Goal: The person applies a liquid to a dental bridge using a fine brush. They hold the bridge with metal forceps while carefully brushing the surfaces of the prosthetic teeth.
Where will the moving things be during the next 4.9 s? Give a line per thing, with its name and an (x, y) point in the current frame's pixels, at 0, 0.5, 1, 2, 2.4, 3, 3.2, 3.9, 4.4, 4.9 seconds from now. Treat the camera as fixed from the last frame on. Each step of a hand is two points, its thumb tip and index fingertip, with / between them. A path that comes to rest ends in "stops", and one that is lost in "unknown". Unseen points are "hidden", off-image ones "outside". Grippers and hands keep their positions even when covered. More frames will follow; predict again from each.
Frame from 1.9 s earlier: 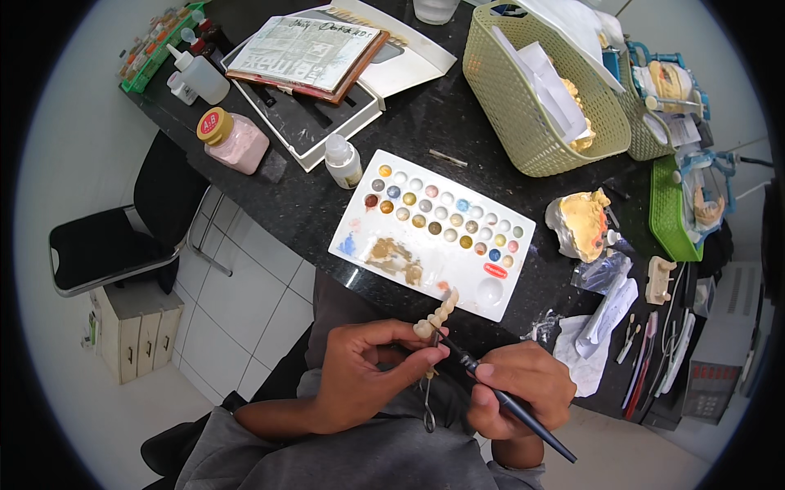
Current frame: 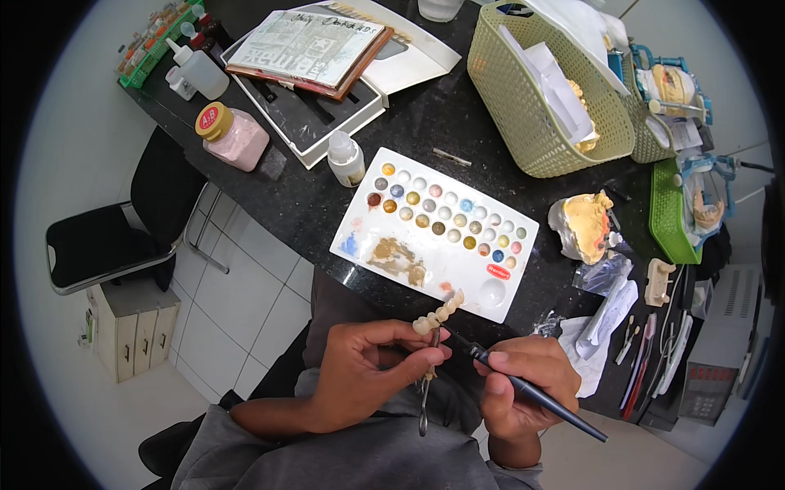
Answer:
dark-handled fine brush: (521, 385) (521, 383) (525, 381) (516, 393) (547, 395) (561, 350) (559, 357) (528, 387) stops
ivory dental bridge: (440, 314) (439, 315) (440, 315) (440, 316) (437, 319) (438, 299) (441, 298) stops
metal forceps: (428, 377) (429, 377) (430, 377) (430, 378) (429, 377) (439, 368) stops
left hand: (435, 358)/(438, 343) (437, 358)/(440, 344) (437, 358)/(439, 343) (435, 357)/(440, 342) (435, 358)/(437, 343) (442, 347)/(442, 325) (445, 347)/(446, 321) stops
right hand: (489, 367)/(500, 355) (487, 366)/(500, 354) (493, 365)/(503, 354) (480, 374)/(491, 363) (513, 374)/(522, 361) (532, 329)/(540, 320) (529, 339)/(536, 330) (495, 373)/(510, 358) stops

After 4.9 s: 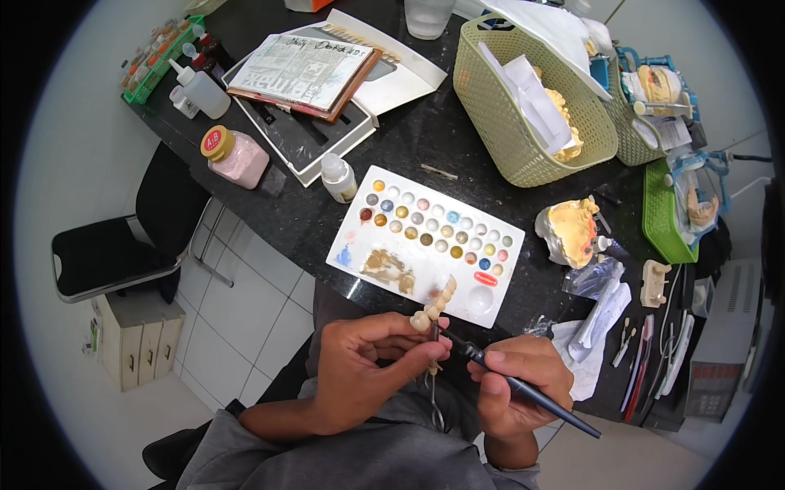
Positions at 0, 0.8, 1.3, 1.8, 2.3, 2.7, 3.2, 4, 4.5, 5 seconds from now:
dark-handled fine brush: (515, 383) (550, 356) (563, 355) (552, 356) (512, 395) (511, 390) (510, 394) (514, 392) stops
right hand: (482, 370)/(495, 356) (518, 337)/(525, 327) (532, 338)/(539, 329) (519, 337)/(527, 326) (481, 377)/(492, 366) (480, 374)/(491, 363) (477, 376)/(487, 365) (481, 376)/(493, 361) stops

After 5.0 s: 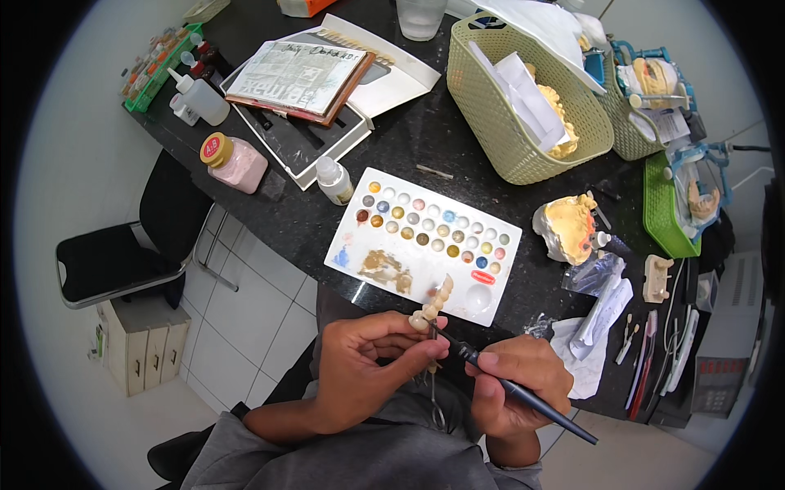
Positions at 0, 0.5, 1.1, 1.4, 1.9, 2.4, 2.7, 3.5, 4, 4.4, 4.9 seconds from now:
ivory dental bridge: (434, 305) (434, 303) (434, 302) (434, 301) (436, 303) (434, 305) (434, 306) (425, 337) (423, 333) (423, 332) (418, 328)
metal forceps: (432, 371) (430, 371) (427, 371) (426, 371) (425, 371) (424, 371) (424, 370) (417, 377) stops
left hand: (435, 349)/(436, 323) (433, 347)/(436, 325) (432, 347)/(437, 326) (430, 347)/(436, 325) (430, 348)/(435, 327) (429, 350)/(435, 330) (429, 352)/(433, 332) (420, 363)/(428, 345) stops
right hand: (475, 369)/(489, 359) (480, 366)/(493, 354) (482, 364)/(493, 354) (482, 365)/(493, 354) (482, 362)/(495, 350) (489, 360)/(501, 348) (489, 361)/(502, 348) (495, 380)/(508, 366) (482, 377)/(491, 365) (484, 373)/(494, 364) (487, 370)/(498, 359)

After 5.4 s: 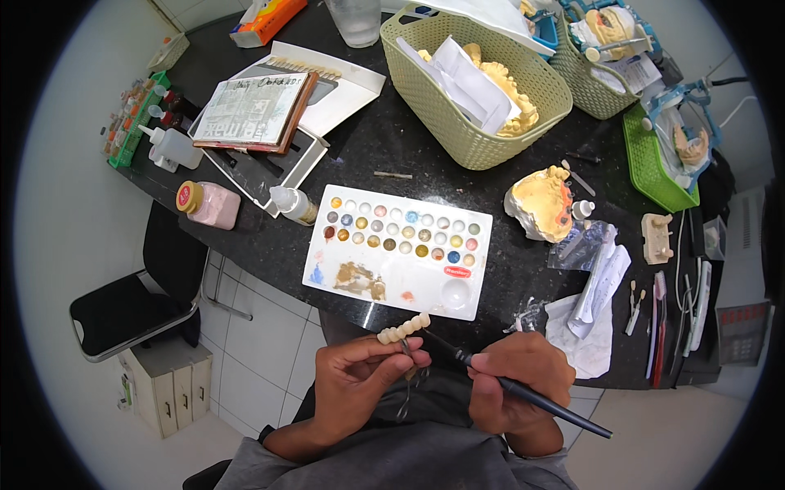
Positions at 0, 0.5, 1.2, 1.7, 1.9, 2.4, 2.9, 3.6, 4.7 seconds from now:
dark-handled fine brush: (513, 386) (544, 379) (533, 347) (527, 375) (525, 375) (527, 375) (527, 377) (568, 357) (525, 384)
ivory dental bridge: (404, 330) (406, 328) (413, 329) (413, 330) (413, 330) (414, 329) (413, 329) (413, 329) (420, 309)
metal forceps: (410, 372) (408, 371) (406, 366) (408, 367) (408, 368) (408, 368) (407, 369) (407, 367) (378, 339)
right hand: (473, 365)/(482, 354) (505, 359)/(516, 350) (496, 328)/(503, 316) (493, 361)/(501, 350) (492, 362)/(500, 351) (491, 364)/(501, 352) (492, 363)/(498, 353) (530, 334)/(537, 321) (493, 390)/(516, 362)

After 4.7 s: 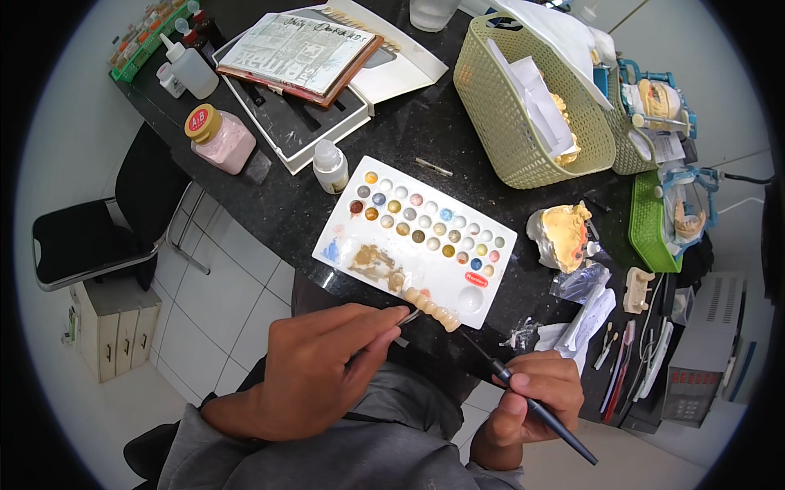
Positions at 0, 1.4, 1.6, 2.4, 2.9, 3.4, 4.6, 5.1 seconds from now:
dark-handled fine brush: (529, 397) (533, 365) (532, 366) (518, 397) (535, 398) (513, 391) stops
ivory dental bridge: (432, 309) (412, 325) (416, 329) (422, 326) (416, 330) (408, 316) stops
metal forceps: (381, 332) (390, 357) (385, 355) (381, 352) (381, 352) (391, 351) (389, 356) (389, 357)
left hand: (384, 334)/(397, 311) (394, 356)/(404, 336) (396, 350)/(404, 332) (397, 349)/(402, 330) (395, 350)/(402, 331) stops
right hand: (499, 399)/(520, 376) (506, 341)/(514, 330) (504, 342)/(513, 332) (498, 387)/(508, 373) (516, 399)/(528, 381) (493, 385)/(506, 371) (483, 376)/(493, 366) (485, 378)/(496, 368)

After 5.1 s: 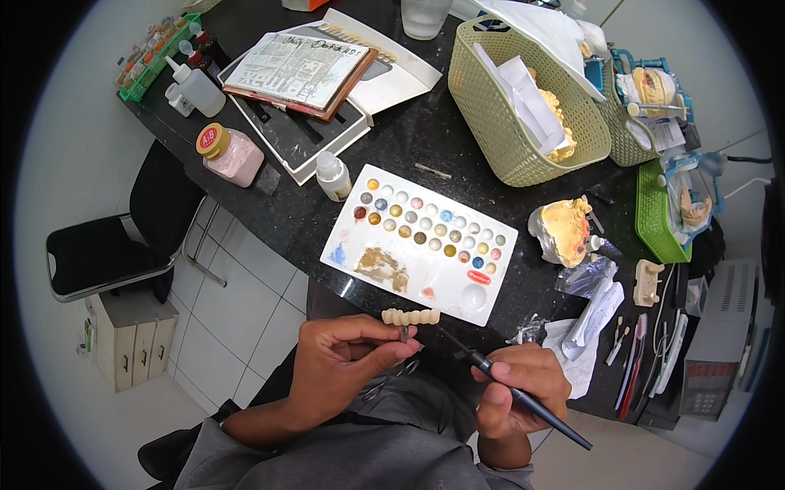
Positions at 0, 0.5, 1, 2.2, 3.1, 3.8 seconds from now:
ivory dental bridge: (411, 317) (410, 318) (412, 320) (431, 311) hidden (419, 322)
left hand: (404, 348)/(407, 335) (403, 351)/(406, 335) (405, 352)/(407, 336) (411, 348)/(425, 336) unknown
right hand: (489, 374)/(499, 363) (488, 372)/(498, 361) (491, 365)/(502, 353) (483, 382)/(503, 373) (480, 382)/(500, 371) (496, 387)/(518, 374)

